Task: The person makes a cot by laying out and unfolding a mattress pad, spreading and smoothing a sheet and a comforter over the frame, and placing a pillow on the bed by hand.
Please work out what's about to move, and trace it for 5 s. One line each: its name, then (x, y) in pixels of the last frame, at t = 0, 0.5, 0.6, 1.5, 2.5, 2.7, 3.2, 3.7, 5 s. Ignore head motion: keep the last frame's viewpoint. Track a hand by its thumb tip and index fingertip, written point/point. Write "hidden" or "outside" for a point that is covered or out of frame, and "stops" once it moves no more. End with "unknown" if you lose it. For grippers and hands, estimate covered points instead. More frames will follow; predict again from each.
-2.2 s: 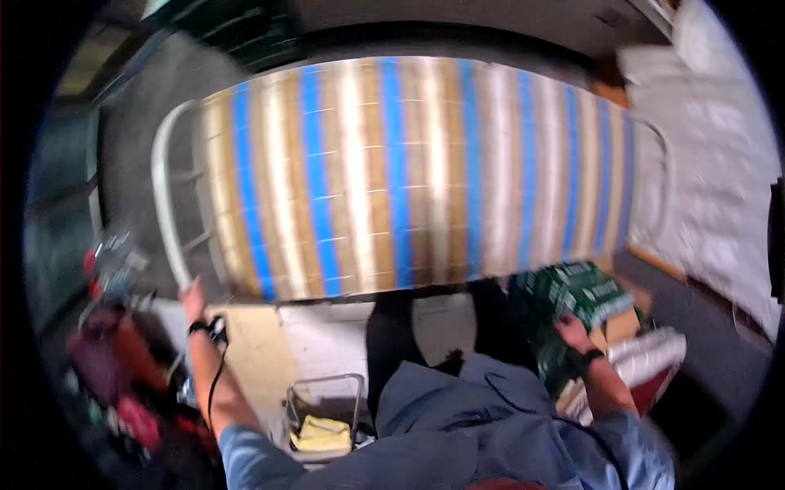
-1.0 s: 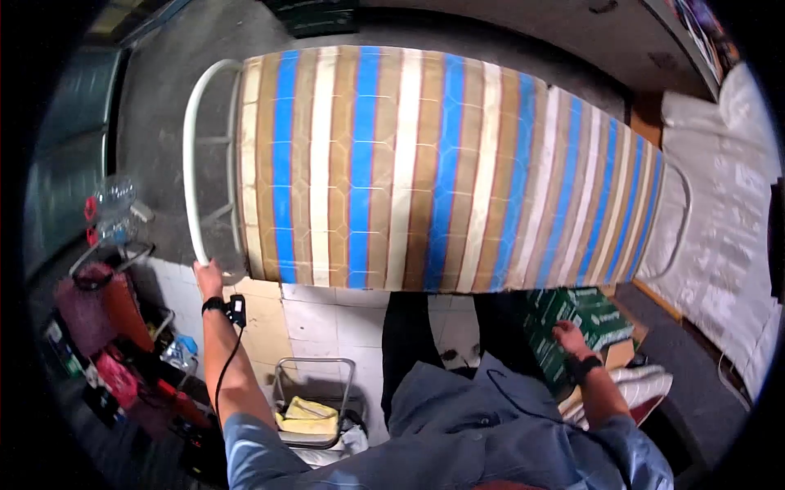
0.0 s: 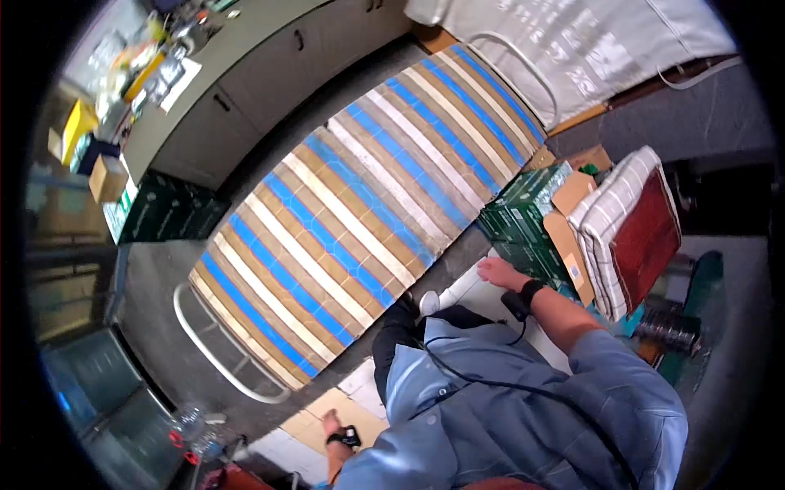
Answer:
striped folding cot: (386, 194) (386, 194) (386, 194) (386, 194) (386, 194) (386, 194) (386, 194) (358, 209) (367, 183)
left hand: (334, 410)/(337, 409) (349, 417)/(347, 416) (345, 416)/(344, 413) (277, 458)/(280, 456) (196, 381)/(200, 379) (194, 365)/(198, 363) (193, 328)/(195, 335) (194, 326)/(195, 336) (243, 430)/(238, 430)
right hand: (479, 272)/(480, 268) (530, 326)/(530, 329) (529, 339)/(531, 343) (441, 390)/(441, 388) (343, 439)/(343, 437) (327, 440)/(326, 437) (269, 400)/(259, 395) (274, 397)/(271, 393) (259, 472)/(252, 469)

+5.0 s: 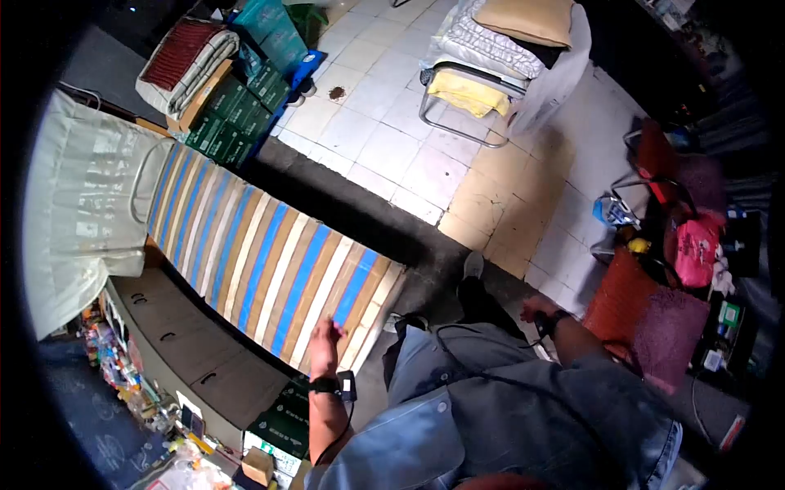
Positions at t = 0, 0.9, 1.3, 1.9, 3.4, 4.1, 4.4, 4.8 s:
dark red ribbed mat: (178, 51) (178, 51) (178, 51) (178, 51) (182, 42) outside outside outside
left hand: (326, 319)/(335, 325) (637, 22)/(646, 22) (359, 76)/(365, 61) (267, 143)/(272, 147) (166, 81)/(163, 91) outside (180, 26)/(180, 24) (167, 61)/(165, 64)
right hand: (524, 299)/(522, 310) (556, 232)/(553, 236) (525, 213)/(524, 211) (416, 53)/(420, 60) (196, 22)/(205, 22) outside outside outside

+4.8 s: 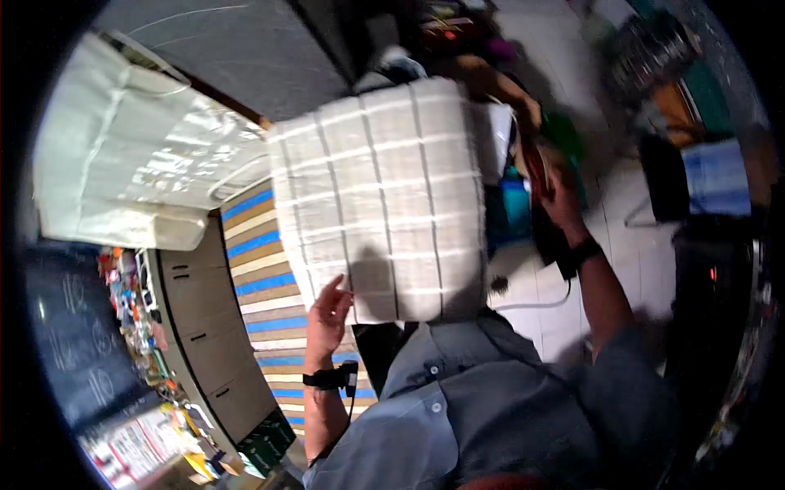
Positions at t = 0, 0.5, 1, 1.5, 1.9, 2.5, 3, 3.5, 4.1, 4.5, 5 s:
dark red ribbed mat: (534, 171) (520, 189) (520, 189) (520, 189) hidden hidden hidden hidden hidden hidden hidden
beige checked mattress pad: (380, 202) (380, 202) (366, 212) (349, 254) (273, 313) (292, 336) (314, 352) (290, 344) (316, 326) (315, 332) (309, 323)
left hand: (351, 299)/(343, 279) (301, 285)/(294, 276) (301, 254)/(311, 250) (299, 299)/(308, 283) unknown
right hand: (544, 192)/(550, 169) (503, 227)/(504, 215) (454, 206)/(459, 199) (420, 236)/(416, 225) (312, 305)/(308, 289) (286, 257)/(290, 253) (312, 308)/(319, 292) (264, 242)/(265, 239) (316, 270)/(314, 268) (320, 298)/(310, 292) (265, 187)/(256, 179)

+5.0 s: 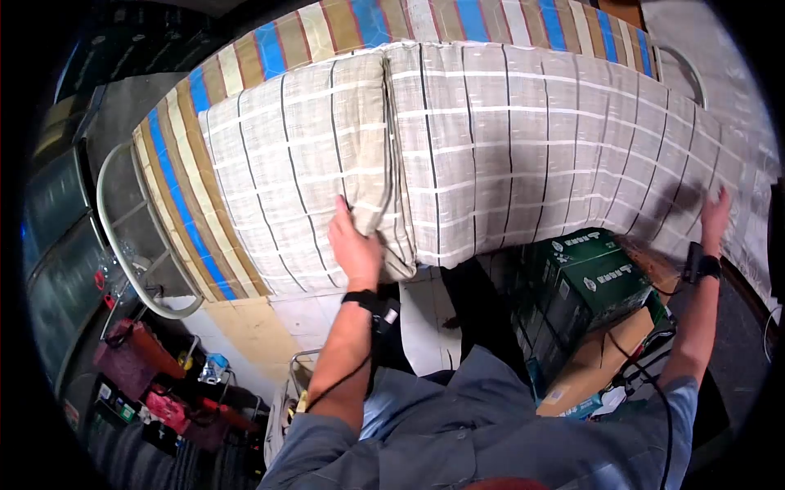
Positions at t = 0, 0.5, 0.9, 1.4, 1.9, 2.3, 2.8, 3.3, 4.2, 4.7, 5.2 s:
beige checked mattress pad: (442, 157) (371, 168) (389, 161) (414, 174) (383, 212) (382, 221) (397, 229) (391, 238) (405, 219) hidden outside
left hand: (371, 232)/(343, 202) (151, 358)/(158, 351) (292, 258)/(278, 236) (357, 215)/(360, 190) (323, 293)/(323, 293) (309, 233)/(323, 238) (326, 295)/(326, 304) (333, 361)/(326, 380) (317, 360)/(326, 373) unknown
right hand: (709, 190)/(722, 186) (476, 78)/(474, 52) (491, 217)/(485, 209) (501, 343)/(496, 334) (444, 255)/(447, 246) (474, 222)/(464, 225) (498, 275)/(503, 271) (518, 303)/(524, 318) (531, 261)/(521, 256) unknown

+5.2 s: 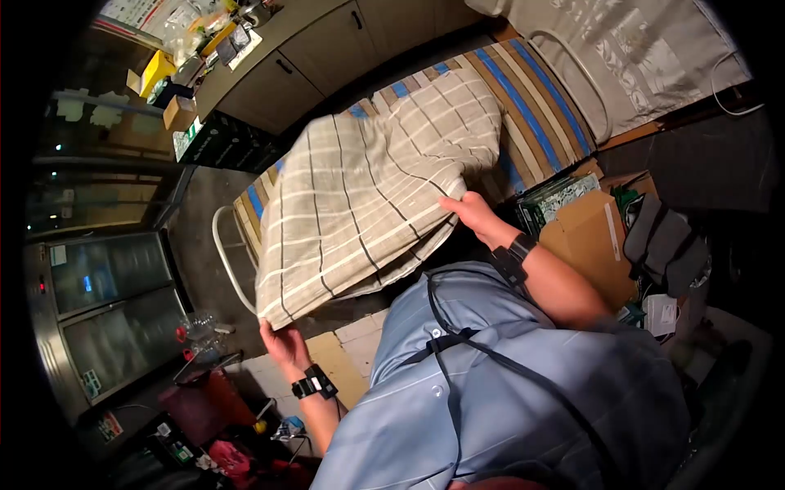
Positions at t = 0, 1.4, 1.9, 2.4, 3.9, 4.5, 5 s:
beige checked mattress pad: (374, 196) (348, 170) (349, 176) (360, 176) (388, 185) (380, 184) (297, 114)
left hand: (262, 320)/(267, 304) (235, 290)/(241, 286) (230, 259)/(240, 256) (242, 269)/(253, 269) (251, 300)/(260, 304) (252, 307)/(261, 309) (163, 251)/(172, 246)
right hand: (443, 199)/(441, 204) (399, 180)/(414, 185) (423, 179)/(438, 170) (429, 160)/(433, 157) (460, 190)/(472, 199) (461, 181)/(456, 188) outside

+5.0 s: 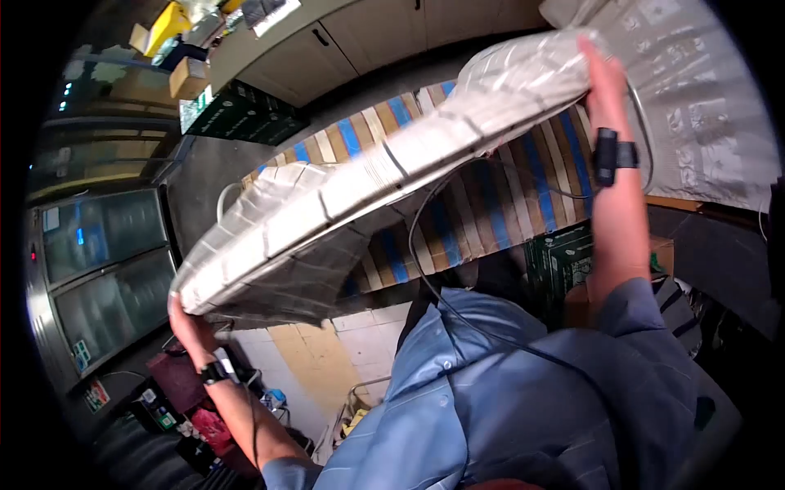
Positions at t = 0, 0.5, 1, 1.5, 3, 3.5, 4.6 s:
beige checked mattress pad: (374, 178) (437, 192) (449, 202) (446, 202) (449, 198) (445, 190) (432, 202)
left hand: (173, 294)/(182, 282) (199, 339)/(205, 325) (275, 315)/(277, 325) (278, 312)/(282, 314) (286, 309)/(288, 312) (294, 303)/(298, 308) (297, 315)/(302, 319)
right hand: (586, 41)/(586, 49) (650, 171)/(653, 164) (564, 183)/(570, 177) (555, 210)/(561, 199) (540, 197)/(543, 186) (537, 175)/(547, 173) (522, 205)/(530, 203)

